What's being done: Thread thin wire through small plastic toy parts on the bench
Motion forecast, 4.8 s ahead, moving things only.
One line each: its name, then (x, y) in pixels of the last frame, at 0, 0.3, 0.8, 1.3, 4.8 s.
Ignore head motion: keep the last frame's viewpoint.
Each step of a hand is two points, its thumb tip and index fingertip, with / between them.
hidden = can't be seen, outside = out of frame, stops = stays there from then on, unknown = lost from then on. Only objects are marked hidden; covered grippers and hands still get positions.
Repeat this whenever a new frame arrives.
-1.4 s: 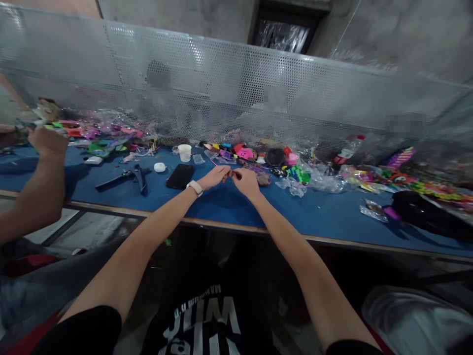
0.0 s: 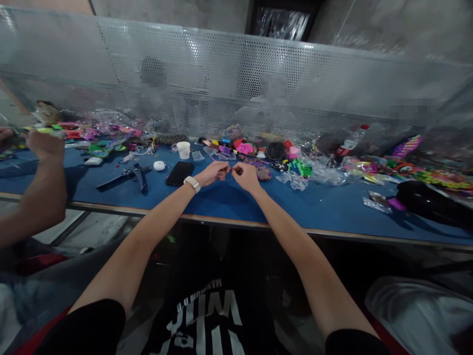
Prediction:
thin wire loop: hidden (228, 177) (231, 174) (231, 186) (231, 186)
left hand: (231, 161)/(228, 172) (233, 158)/(226, 171) (230, 160)/(226, 167) (216, 171)/(217, 169) unknown
right hand: (232, 171)/(232, 174) (229, 169)/(231, 173) (232, 164)/(235, 171) (234, 176)/(236, 179) (243, 160)/(233, 165)

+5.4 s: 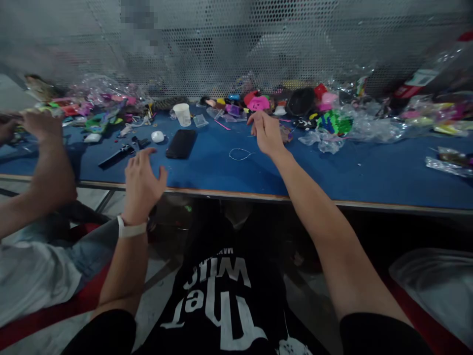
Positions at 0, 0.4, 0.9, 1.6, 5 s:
dark blue pliers: (129, 149) (133, 146) (163, 136) (215, 144) (207, 144)
thin wire strand: (245, 118) (240, 125) (240, 121) (234, 119) (216, 132)
left hand: (163, 171)/(155, 152) (147, 154)/(124, 152) (165, 144)/(163, 136) (222, 164)/(207, 140) (213, 156)/(213, 155)
right hand: (258, 115)/(241, 122) (240, 126)/(240, 132) (244, 122)/(239, 127) (243, 126)/(232, 122) (218, 126)/(219, 141)

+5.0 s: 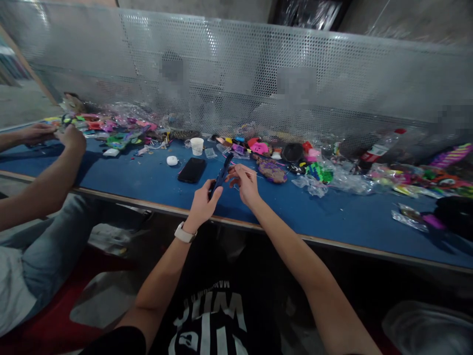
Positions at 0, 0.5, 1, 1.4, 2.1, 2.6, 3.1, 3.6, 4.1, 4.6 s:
dark blue pliers: (221, 176) (228, 173) (247, 170) (247, 171) (241, 172) (242, 167) (164, 159) (135, 174) (153, 171) (153, 171)
thin wire strand: (230, 167) (238, 157) (252, 153) (253, 153) (249, 159) (261, 148) (271, 141) (239, 156) (245, 160) (244, 158)
left hand: (223, 185)/(221, 184) (227, 181)/(223, 188) (241, 170)/(234, 181) (240, 171)/(233, 184) (239, 169)/(232, 182) (242, 172)/(233, 178) (168, 170)/(157, 157) (175, 169)/(170, 164) (243, 165)/(244, 167) (240, 158)/(239, 159)
right hand: (234, 163)/(230, 174) (231, 169)/(234, 153) (255, 153)/(250, 151) (251, 154)/(250, 154) (243, 160)/(247, 160) (256, 147)/(255, 152) (260, 145)/(255, 151) (239, 158)/(239, 164) (244, 157)/(246, 162) (244, 153)/(246, 155)

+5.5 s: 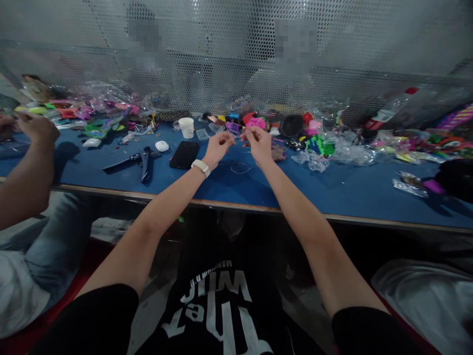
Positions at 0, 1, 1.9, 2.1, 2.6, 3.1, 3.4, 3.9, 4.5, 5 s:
thin wire loop: (240, 168) (240, 168) (238, 165) (238, 156) (242, 150) stops
thin wire strand: (239, 137) (232, 150) (237, 156) (237, 147) (245, 142) (247, 141) (245, 140) (244, 140) (243, 144) (241, 143)
left hand: (238, 137)/(231, 141) (223, 153)/(223, 151) (232, 157)/(232, 157) (233, 147)/(233, 148) (242, 145)/(244, 144) (242, 143)/(245, 140) (239, 143)/(240, 142) (241, 145)/(238, 144) (245, 152)/(242, 154) (240, 154)/(241, 153)
right hand: (240, 126)/(237, 127) (237, 149)/(243, 153) (244, 165)/(245, 164) (242, 157)/(244, 156) (248, 139)/(249, 135) (247, 135)/(249, 136) (244, 136)/(249, 136) (244, 134)/(247, 143) (240, 136)/(245, 146) (237, 137)/(241, 146)

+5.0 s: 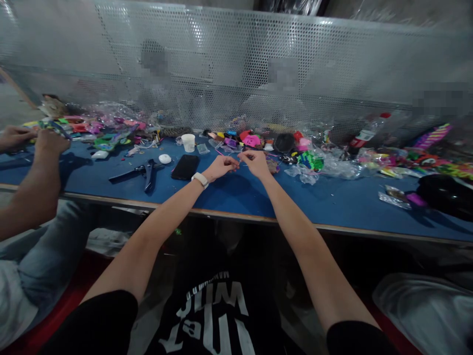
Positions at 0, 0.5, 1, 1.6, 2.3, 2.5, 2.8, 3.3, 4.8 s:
thin wire loop: (238, 163) (239, 163) (238, 161) (237, 160) (236, 159) (236, 158) (236, 155) (233, 151) (235, 157)
thin wire strand: (238, 158) (239, 158) (238, 155) (236, 154) (234, 152) (236, 151) (236, 151) (232, 147) (235, 152)
left hand: (237, 167)/(239, 167) (238, 168)/(238, 168) (235, 154)/(235, 161) (237, 152)/(233, 158) (232, 153)/(232, 157) (232, 152)/(232, 156) (235, 153)/(235, 154) (228, 146)/(229, 151) (233, 149)/(233, 156)

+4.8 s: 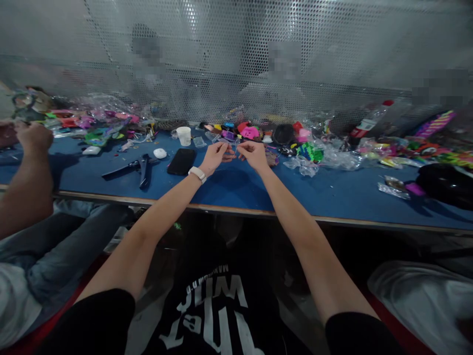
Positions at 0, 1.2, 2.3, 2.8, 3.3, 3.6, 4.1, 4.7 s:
thin wire loop: (233, 150) (229, 152) (228, 147) (228, 146) (234, 148) (238, 144) (241, 149) (244, 150)
thin wire strand: (233, 145) (229, 147) (228, 142) (229, 141) (235, 144) (241, 136) (243, 143) (244, 144)
right hand: (233, 145)/(237, 149) (227, 154)/(231, 152) (229, 146)/(236, 147) (228, 146)/(235, 146) (237, 139)/(239, 137) (238, 143)/(238, 137) (237, 140)/(244, 130) (238, 137)/(244, 132)

